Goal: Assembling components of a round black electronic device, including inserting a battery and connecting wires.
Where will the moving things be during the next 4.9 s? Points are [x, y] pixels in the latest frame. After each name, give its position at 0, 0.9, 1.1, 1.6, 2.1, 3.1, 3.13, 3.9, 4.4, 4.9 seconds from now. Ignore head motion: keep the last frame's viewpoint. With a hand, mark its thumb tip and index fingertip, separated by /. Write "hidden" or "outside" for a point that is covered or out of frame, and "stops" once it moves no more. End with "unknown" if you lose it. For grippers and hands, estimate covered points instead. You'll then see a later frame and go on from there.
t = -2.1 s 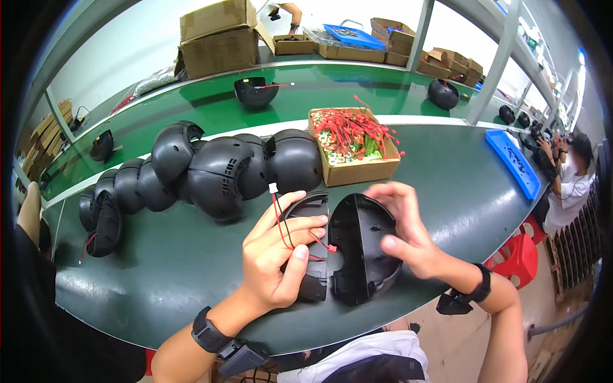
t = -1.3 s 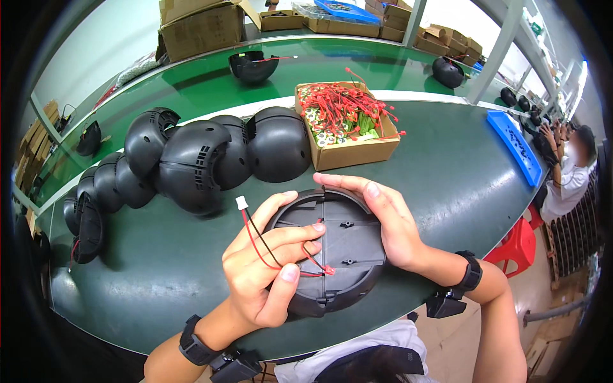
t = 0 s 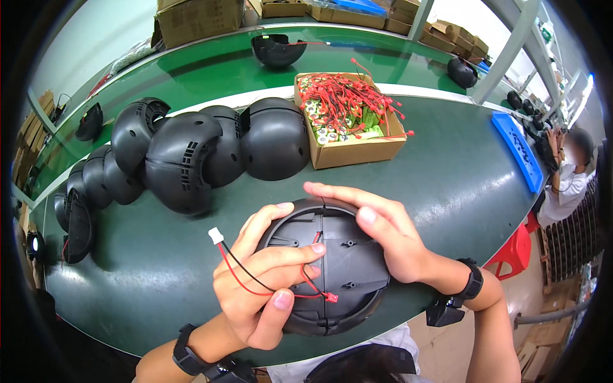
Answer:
black half shell with wires: [295, 268] [304, 266] [305, 266] [308, 263] [435, 170] [386, 54] stops
black half shell cover: [356, 266] [362, 265] [363, 264] [365, 265] [453, 196] [397, 55] stops
black half shell with wires: [279, 52] [279, 52] [279, 52] [279, 52] [279, 52] [279, 52] [279, 52] [294, 108] [338, 275] [245, 317]
left hand: [290, 289]/[311, 267] [286, 285]/[307, 269] [292, 288]/[313, 272] [295, 290]/[319, 262] [277, 301]/[294, 249] [295, 266]/[269, 287] [294, 266]/[270, 287] [329, 223]/[315, 236] [302, 241]/[287, 204] [338, 264]/[325, 234]
right hand: [357, 209]/[316, 186] [390, 223]/[303, 192] [383, 194]/[297, 196] [355, 228]/[316, 200] [479, 144]/[450, 121] [370, 19]/[375, 11] [356, 20]/[361, 10] unknown

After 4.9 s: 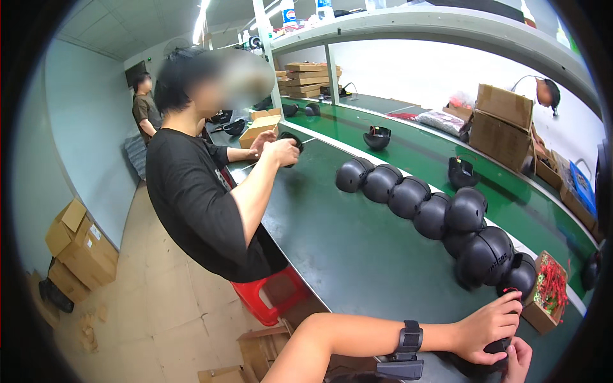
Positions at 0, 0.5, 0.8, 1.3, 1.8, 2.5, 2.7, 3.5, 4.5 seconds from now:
black half shell with wires: [498, 335] [494, 349] [495, 344] [478, 360] [480, 342] [474, 344] [471, 355] [469, 349] [480, 361]
left hand: [494, 360]/[507, 339] [494, 359]/[501, 341] [500, 353]/[501, 340] [501, 353]/[502, 346] [496, 338]/[496, 341] [495, 341]/[495, 343] [494, 348]/[496, 351] [493, 340]/[504, 338] [496, 349]/[504, 349]
right hand: [511, 345]/[502, 341] [514, 350]/[516, 347] [520, 340]/[523, 337] [526, 338]/[539, 322] [510, 332]/[517, 324] [519, 344]/[523, 335] [505, 355]/[511, 348] [507, 342]/[513, 313] [530, 286]/[535, 252]

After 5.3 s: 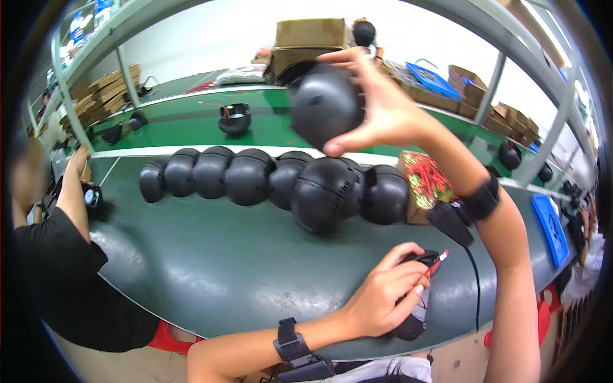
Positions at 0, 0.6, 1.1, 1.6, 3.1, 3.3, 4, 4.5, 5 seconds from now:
black half shell with wires: [412, 297] [394, 294] [386, 298] [376, 298] [447, 128] [458, 131] stops
black half shell cover: [324, 103] [440, 299] [444, 297] [443, 294] [456, 135] [468, 133] stops
black half shell with wires: [287, 118] [287, 118] [287, 118] [287, 118] [287, 118] [287, 118] [431, 140] [354, 270] [357, 277]
left hand: [416, 289]/[424, 283] [409, 289]/[419, 286] [410, 295]/[415, 289] [407, 297]/[413, 293] [394, 317]/[388, 293] [393, 313]/[388, 294] [381, 262]/[377, 232] [383, 246]/[391, 218] [397, 287]/[398, 266]
right hand: [328, 156]/[328, 59] [447, 320]/[458, 274] [454, 273]/[414, 247] [448, 255]/[410, 246] [459, 124]/[460, 130] [462, 118]/[474, 116] [454, 159]/[456, 152] [400, 301]/[402, 286] [411, 274]/[414, 264]

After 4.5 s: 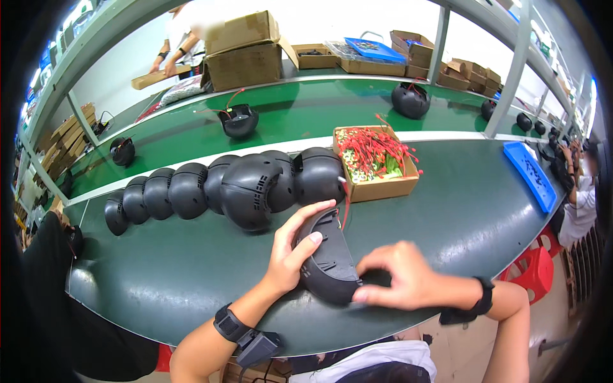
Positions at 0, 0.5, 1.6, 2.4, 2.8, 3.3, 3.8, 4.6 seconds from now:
black half shell with wires: [326, 257] [335, 259] [331, 259] [343, 273] [344, 266] [342, 266] [325, 260] [298, 320]
black half shell cover: [250, 191] [250, 191] [250, 191] [250, 191] [250, 191] [250, 191] [250, 191] [401, 177]
left hand: [320, 235]/[328, 203] [341, 277]/[341, 254] [327, 266]/[337, 258] [344, 274]/[365, 260] [327, 258]/[353, 242] [328, 260]/[352, 241] [328, 251]/[346, 238] [350, 231]/[353, 235]
right hand: [355, 289]/[358, 271] [362, 258]/[363, 248] [366, 232]/[368, 222] [360, 257]/[364, 233] [365, 241]/[353, 219] [361, 243]/[353, 219] [328, 174]/[313, 143] [416, 214]/[392, 110]

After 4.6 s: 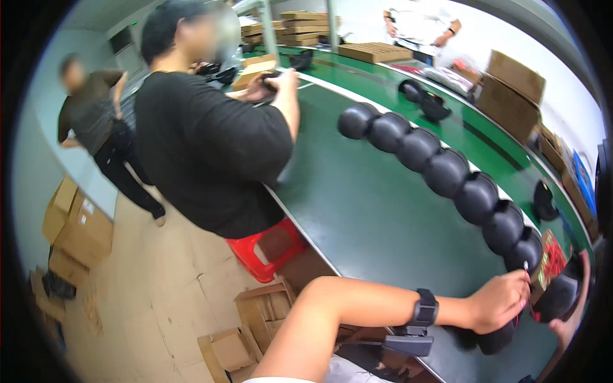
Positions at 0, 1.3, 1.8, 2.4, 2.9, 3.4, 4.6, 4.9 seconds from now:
black half shell with wires: [493, 330] [499, 322] [509, 315] [533, 291] [551, 292] [573, 164] [571, 200] [571, 200]
black half shell cover: [558, 295] [515, 345] [522, 338] [513, 320] [525, 324] [561, 176] [569, 217] [569, 217]
black half shell with wires: [545, 201] [545, 201] [545, 201] [545, 201] [545, 201] [545, 201] [575, 257] [550, 300]
left hand: [520, 302]/[515, 306] [505, 318]/[503, 320] [514, 302]/[516, 286] [513, 281]/[515, 260] [518, 292]/[535, 258] [495, 279]/[498, 269] [493, 282]/[493, 277] [502, 311]/[518, 279]
right hand: [550, 322]/[581, 251] [530, 321]/[519, 297] [528, 311]/[520, 291] [495, 337]/[530, 286] [482, 346]/[549, 292] [530, 177]/[558, 160] [574, 262]/[576, 265] [548, 308]/[545, 311]

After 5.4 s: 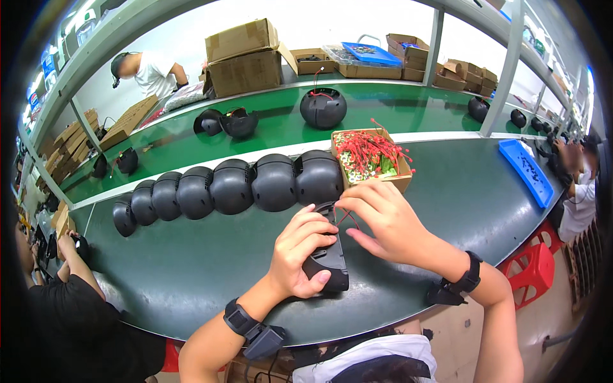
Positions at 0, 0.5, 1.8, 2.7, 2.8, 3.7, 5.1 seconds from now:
black half shell with wires: [326, 249] [327, 248] [338, 260] [334, 252] [334, 254] hidden [356, 261]
left hand: [338, 274]/[333, 241] [335, 267]/[335, 238] [357, 244]/[353, 240] [326, 247]/[340, 242] [324, 250]/[339, 244] [335, 276]/[343, 259] [343, 249]/[366, 232]
right hand: [351, 229]/[346, 207] [359, 254]/[358, 248] [372, 216]/[366, 182] [367, 220]/[366, 217] [365, 223]/[368, 220] [352, 262]/[360, 250] [373, 236]/[354, 209]

